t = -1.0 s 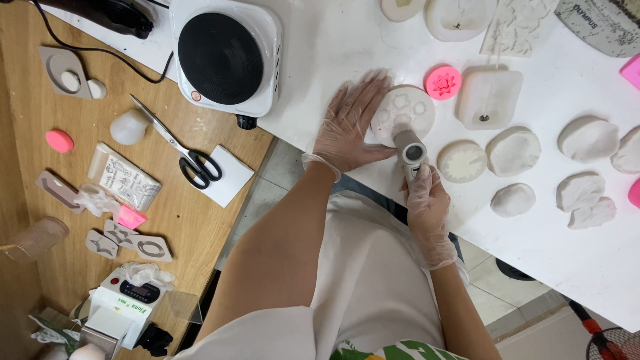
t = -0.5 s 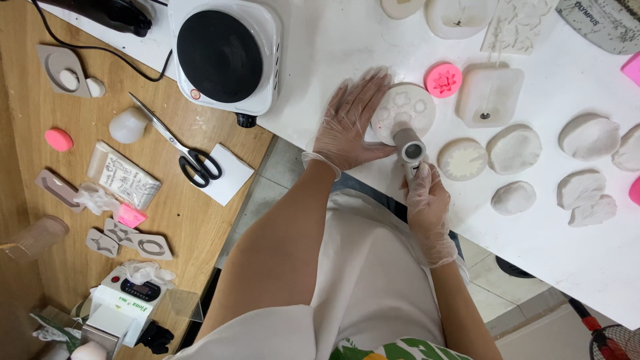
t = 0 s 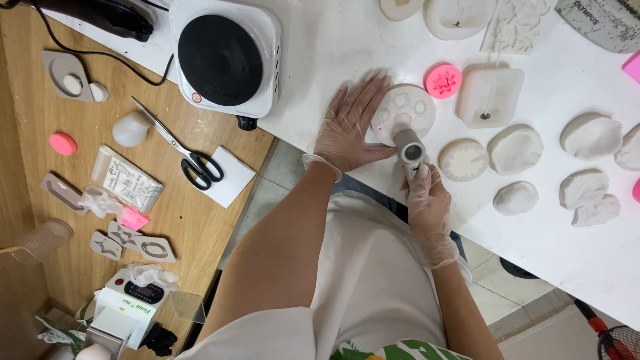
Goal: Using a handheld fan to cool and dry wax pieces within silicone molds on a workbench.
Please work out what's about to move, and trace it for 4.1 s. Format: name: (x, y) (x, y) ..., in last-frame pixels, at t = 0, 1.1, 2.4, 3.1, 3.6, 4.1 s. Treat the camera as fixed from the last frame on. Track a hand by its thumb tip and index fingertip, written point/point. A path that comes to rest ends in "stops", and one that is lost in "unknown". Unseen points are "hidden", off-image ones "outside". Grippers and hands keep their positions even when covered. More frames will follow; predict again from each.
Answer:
small gray handheld fan: (410, 152) (411, 151) (388, 149) stops
right hand: (421, 163)/(406, 180) (420, 163)/(405, 184) (397, 162)/(387, 167) (401, 161)/(389, 165) (401, 163)/(390, 162) (402, 163)/(392, 161)

